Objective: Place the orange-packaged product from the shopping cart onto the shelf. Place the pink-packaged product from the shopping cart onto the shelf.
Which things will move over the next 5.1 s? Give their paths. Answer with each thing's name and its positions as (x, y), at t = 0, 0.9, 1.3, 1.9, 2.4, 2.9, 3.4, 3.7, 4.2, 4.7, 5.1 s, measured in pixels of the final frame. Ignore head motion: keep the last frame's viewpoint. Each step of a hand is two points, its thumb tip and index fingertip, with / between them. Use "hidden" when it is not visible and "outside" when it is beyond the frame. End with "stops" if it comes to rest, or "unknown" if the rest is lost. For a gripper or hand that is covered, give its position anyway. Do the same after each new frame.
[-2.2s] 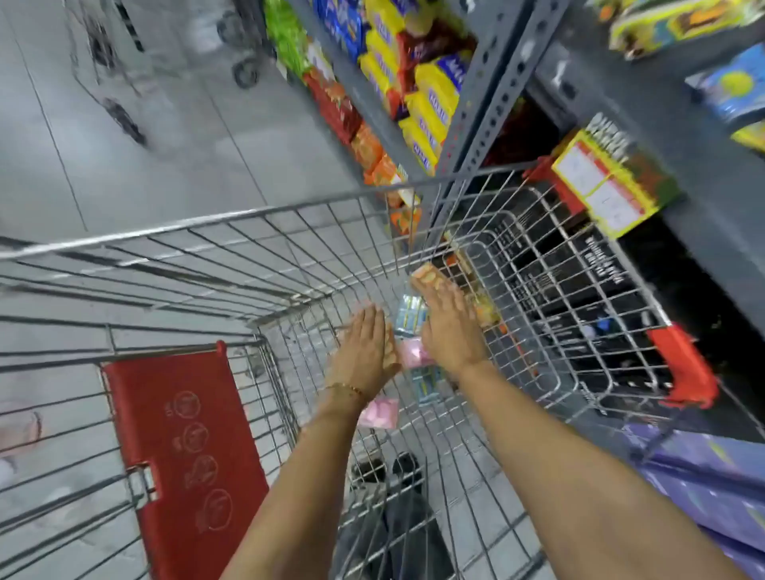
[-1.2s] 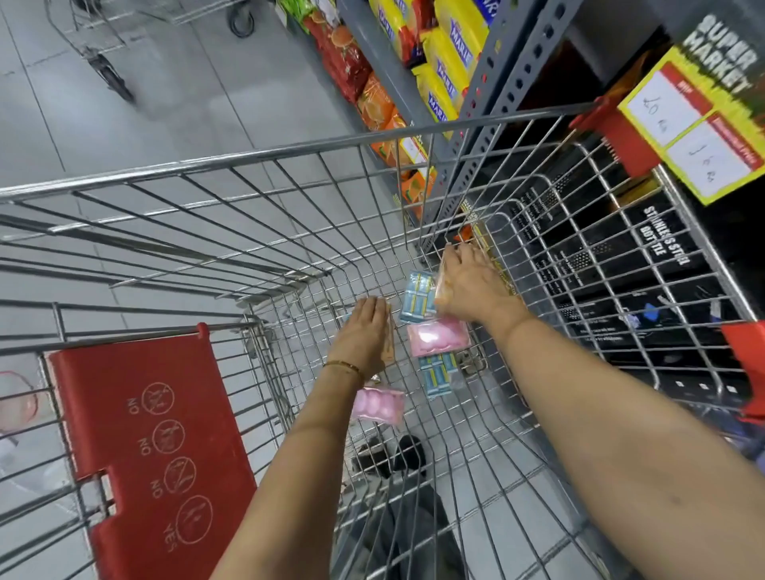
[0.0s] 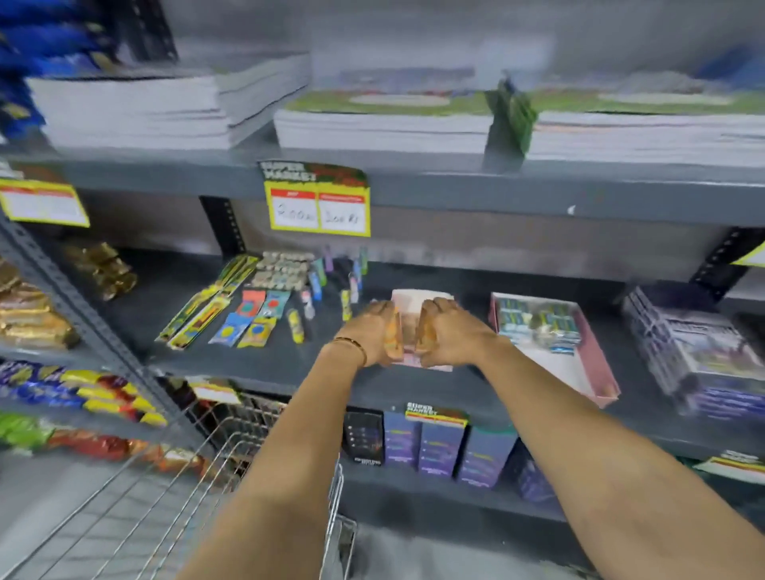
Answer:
orange packet: (393, 335) (407, 322) (406, 320) (391, 327) hidden hidden hidden hidden hidden hidden hidden
orange packet: (424, 331) (436, 323) (436, 321) (437, 322) (437, 322) (437, 322) (437, 322) (437, 322) (437, 322) (437, 322) hidden
pink packet: outside outside outside outside outside outside outside outside (206, 563) (341, 337) (415, 315)
pink packet: (253, 549) (253, 549) (253, 549) (253, 549) (253, 549) (240, 558) (245, 572) (244, 571) (227, 505) (382, 338) (437, 315)
left hand: (391, 365)/(392, 305) (396, 325)/(406, 320) (396, 328)/(406, 319) (254, 411)/(218, 376) outside outside outside outside outside/(183, 524) (337, 367)/(339, 299) (408, 328)/(420, 292)
right hand: (419, 360)/(427, 317) (436, 331)/(428, 324) (435, 336)/(432, 331) (285, 394)/(271, 362) (221, 557)/(208, 541) (241, 572)/(236, 535) (259, 579)/(221, 548) outside/(230, 546) (241, 536)/(221, 478) (382, 375)/(388, 308) (431, 337)/(441, 292)

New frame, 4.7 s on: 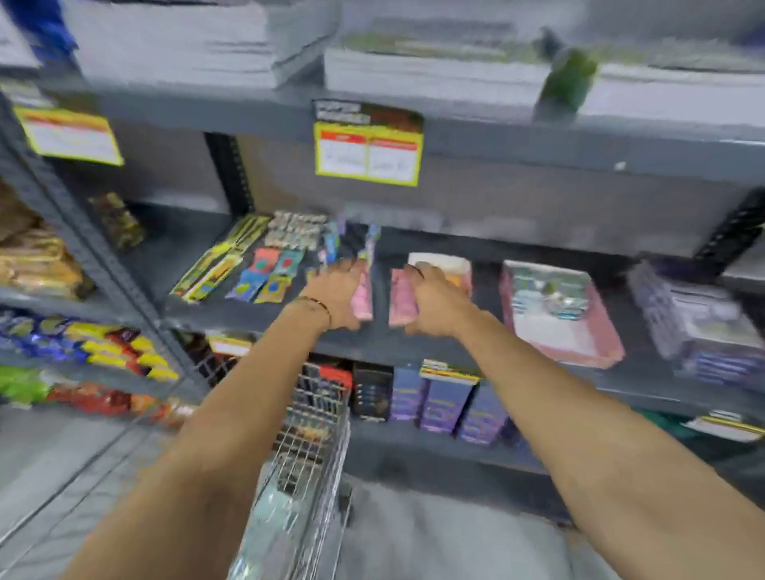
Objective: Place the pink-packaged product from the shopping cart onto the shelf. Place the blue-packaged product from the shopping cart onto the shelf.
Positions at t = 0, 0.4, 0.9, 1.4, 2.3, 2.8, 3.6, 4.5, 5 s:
pink packet: (362, 295) (430, 280) (421, 277) stops
pink packet: (403, 298) (452, 281) (446, 280) (452, 276) stops
blue striped packet: hidden hidden hidden hidden (238, 574) (244, 559) (241, 453) (556, 317) (537, 319)
blue striped packet: hidden hidden hidden hidden hidden (257, 523) (266, 419) (588, 325) (576, 338)
left hand: (357, 324)/(359, 259) (424, 291)/(436, 257) (412, 291)/(416, 253) (234, 405)/(184, 368) (253, 578)/(227, 577) outside/(229, 549) (248, 482)/(226, 430) (531, 334)/(544, 295) (549, 336)/(534, 342)
right hand: (402, 333)/(408, 269) (447, 299)/(457, 257) (444, 290)/(445, 258) (273, 385)/(254, 349) (287, 519)/(256, 499) (279, 522)/(251, 499) (287, 432)/(273, 393) (591, 343)/(583, 316) (580, 337)/(563, 328)

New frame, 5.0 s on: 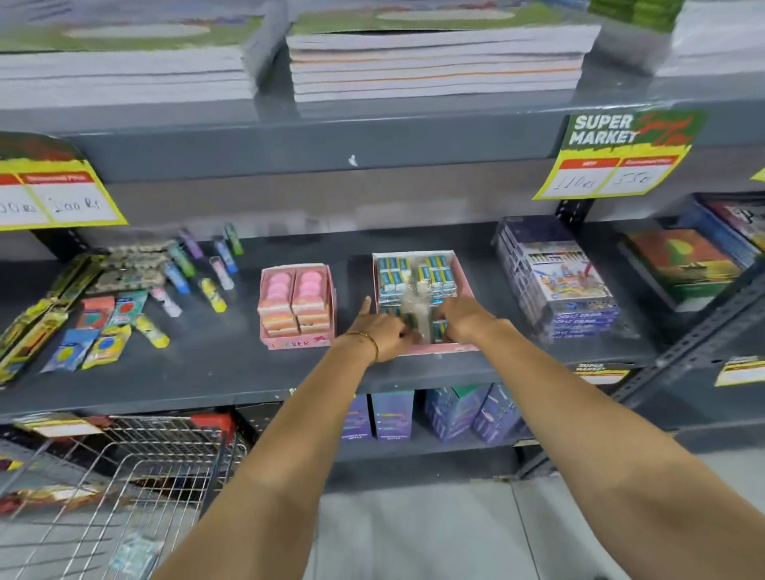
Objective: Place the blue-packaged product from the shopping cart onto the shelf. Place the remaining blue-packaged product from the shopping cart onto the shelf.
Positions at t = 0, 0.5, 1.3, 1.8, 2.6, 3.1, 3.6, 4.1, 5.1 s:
blue striped packet: (394, 318) (391, 319) (370, 341) hidden hidden hidden hidden hidden hidden
blue striped packet: (441, 328) (436, 327) (405, 341) hidden hidden hidden hidden hidden hidden
blue striped packet: hidden hidden hidden hidden outside (97, 540) (298, 347) (410, 309) (398, 318)
blue striped packet: (135, 555) (135, 555) (135, 555) (135, 555) (140, 569) (126, 486) (371, 322) (444, 314) (438, 322)
left hand: (417, 330)/(410, 336) (421, 337)/(415, 333) (108, 449)/(62, 424) outside outside (100, 575)/(56, 530) (302, 389)/(282, 335) (395, 327)/(402, 284) (419, 340)/(409, 314)
right hand: (450, 322)/(437, 314) (446, 328)/(433, 321) (170, 398)/(157, 376) (115, 548)/(100, 538) (156, 568)/(110, 555) (139, 505)/(105, 464) (378, 351)/(364, 295) (460, 329)/(436, 297) (448, 324)/(442, 315)

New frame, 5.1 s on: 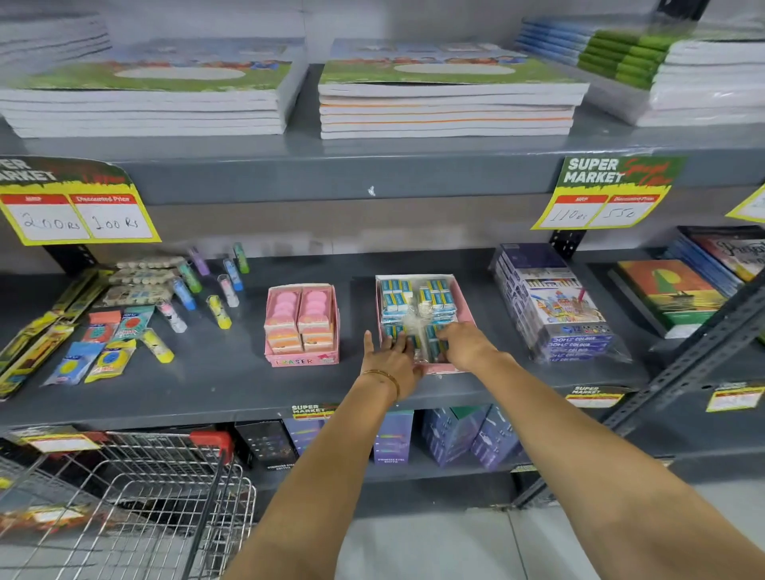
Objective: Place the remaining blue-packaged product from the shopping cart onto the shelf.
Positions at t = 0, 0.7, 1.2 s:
left hand: (421, 360)/(410, 335) (335, 334)/(325, 303) (270, 340)/(272, 317)
right hand: (448, 345)/(442, 336) (383, 324)/(380, 306) (344, 334)/(316, 307)

